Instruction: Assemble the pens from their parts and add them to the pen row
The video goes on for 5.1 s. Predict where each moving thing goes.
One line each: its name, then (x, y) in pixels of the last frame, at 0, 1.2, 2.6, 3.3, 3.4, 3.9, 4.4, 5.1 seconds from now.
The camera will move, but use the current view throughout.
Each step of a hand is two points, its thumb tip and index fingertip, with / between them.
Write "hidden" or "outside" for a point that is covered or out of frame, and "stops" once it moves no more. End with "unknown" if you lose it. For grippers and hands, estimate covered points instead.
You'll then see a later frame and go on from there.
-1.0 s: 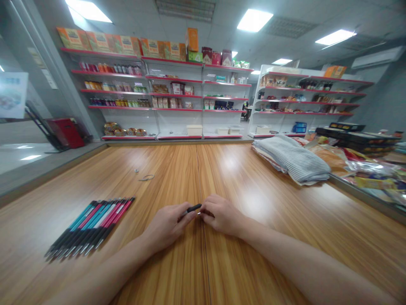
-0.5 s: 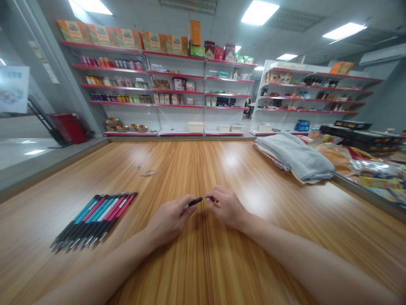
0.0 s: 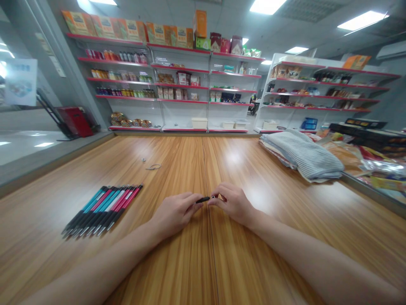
left hand: (201, 206)/(203, 203) (202, 208)/(206, 203) (201, 207)/(199, 212) (198, 203)/(198, 203) (197, 202)/(198, 205) (196, 202)/(201, 198) (196, 201)/(196, 203) (195, 200)/(196, 202)
right hand: (210, 203)/(214, 199) (212, 204)/(206, 202) (212, 201)/(219, 208) (215, 197)/(222, 205) stops

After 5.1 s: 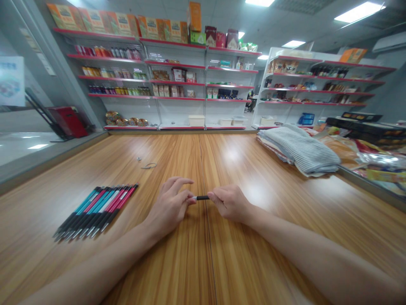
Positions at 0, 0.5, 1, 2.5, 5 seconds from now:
white pen with black grip: (195, 198) (196, 189) (183, 193) (174, 215) hidden
left hand: (191, 198)/(193, 200) (192, 193)/(188, 187) (181, 181)/(177, 171) (190, 189)/(187, 186) unknown
right hand: (211, 196)/(220, 204) (210, 194)/(215, 199) (205, 213)/(208, 213) (205, 208)/(209, 211) (207, 208)/(213, 213)

